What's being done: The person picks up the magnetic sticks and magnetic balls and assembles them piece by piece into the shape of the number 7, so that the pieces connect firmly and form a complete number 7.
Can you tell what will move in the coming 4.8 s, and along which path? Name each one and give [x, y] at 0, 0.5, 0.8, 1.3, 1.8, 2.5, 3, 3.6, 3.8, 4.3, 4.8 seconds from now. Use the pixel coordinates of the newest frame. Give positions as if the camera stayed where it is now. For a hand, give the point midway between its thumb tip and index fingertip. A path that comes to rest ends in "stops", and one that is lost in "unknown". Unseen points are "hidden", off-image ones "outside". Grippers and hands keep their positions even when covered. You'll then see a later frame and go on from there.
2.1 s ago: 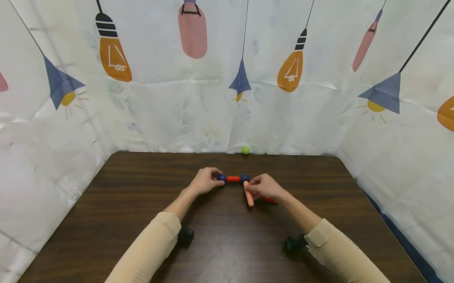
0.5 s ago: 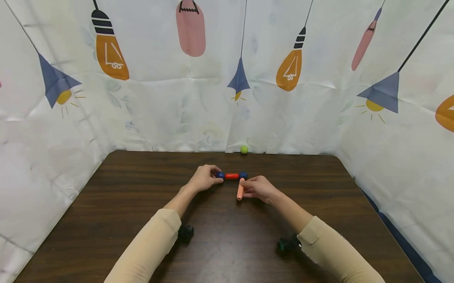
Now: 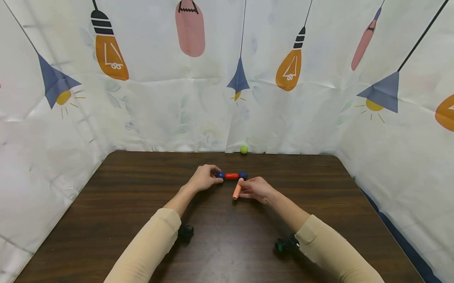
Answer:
red magnetic stick with two blue balls: [232, 176] [232, 176] [232, 175] [234, 172] [238, 170] [245, 169] stops
peach magnetic stick: [238, 191] [238, 189] [238, 189] [239, 187] [243, 183] [252, 182] stops
red magnetic stick: [269, 199] [269, 199] [269, 199] [269, 199] [269, 199] [269, 199] [269, 199] [269, 199] [269, 199] [271, 199] [263, 208]
left hand: [215, 177] [215, 176] [216, 176] [216, 174] [214, 180] [224, 205] [243, 224] [256, 208] [258, 204] [262, 204] [254, 211]
right hand: [231, 186] [233, 183] [233, 183] [234, 182] [239, 178] [247, 176] [250, 176] stops

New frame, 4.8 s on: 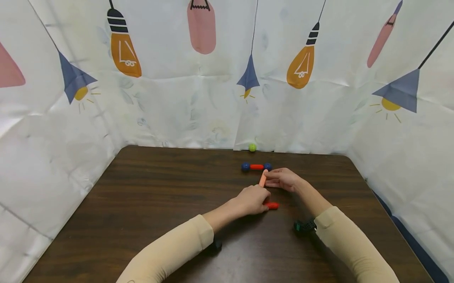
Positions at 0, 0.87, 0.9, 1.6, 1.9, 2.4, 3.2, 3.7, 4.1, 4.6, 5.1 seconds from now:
red magnetic stick with two blue balls: [257, 167] [255, 167] [255, 167] [250, 168] [247, 169] [245, 170] stops
peach magnetic stick: [262, 180] [259, 181] [259, 181] [255, 183] [252, 184] [249, 185] stops
red magnetic stick: [271, 206] [246, 207] [245, 207] [240, 206] [240, 206] [239, 203] [242, 198] [241, 198] [241, 198] [241, 199] [237, 203]
left hand: [262, 209] [238, 213] [238, 213] [233, 211] [233, 211] [232, 209] [234, 205] [233, 205] [232, 203] [234, 203] [229, 205]
right hand: [260, 175] [256, 176] [256, 176] [252, 177] [249, 178] [247, 178] [244, 180] stops

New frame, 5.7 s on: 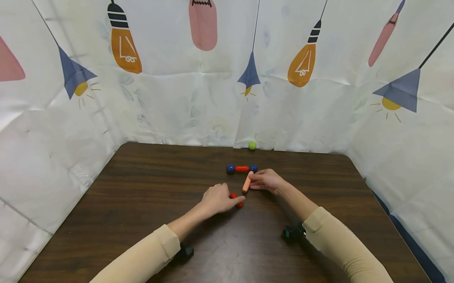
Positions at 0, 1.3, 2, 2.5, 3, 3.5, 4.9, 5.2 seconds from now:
red magnetic stick: [236, 200] [234, 197] [240, 197] [241, 198] [241, 199] [242, 199] [247, 200] [247, 200]
left hand: [229, 201] [227, 201] [234, 200] [235, 200] [236, 201] [236, 201] [240, 154] [241, 152]

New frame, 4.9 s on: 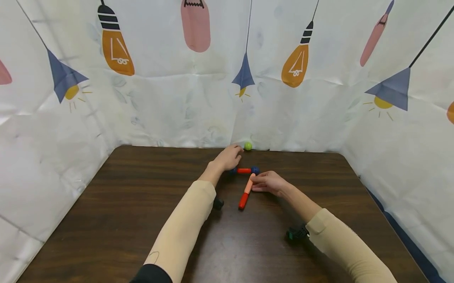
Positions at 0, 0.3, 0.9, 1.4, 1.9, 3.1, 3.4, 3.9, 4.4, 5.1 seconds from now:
green magnetic ball: [248, 146] [248, 146] [252, 145] [250, 142] [249, 145] [241, 155] [240, 157] [233, 169] [226, 184] [227, 202]
left hand: [236, 155] [237, 153] [245, 154] [246, 152] [243, 155] [236, 156] [234, 158] [228, 172] [222, 187] [221, 205]

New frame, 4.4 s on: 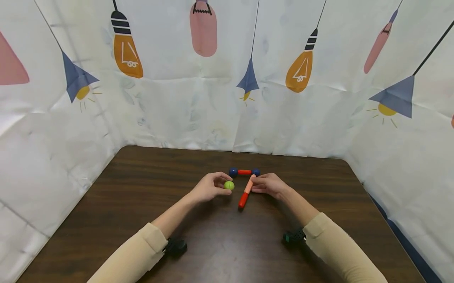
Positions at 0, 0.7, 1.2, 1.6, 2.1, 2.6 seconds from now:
green magnetic ball: [229, 186] [230, 203] [230, 205] [232, 206] [233, 212] [236, 216]
left hand: [224, 188] [223, 206] [224, 209] [225, 210] [226, 215] [230, 221]

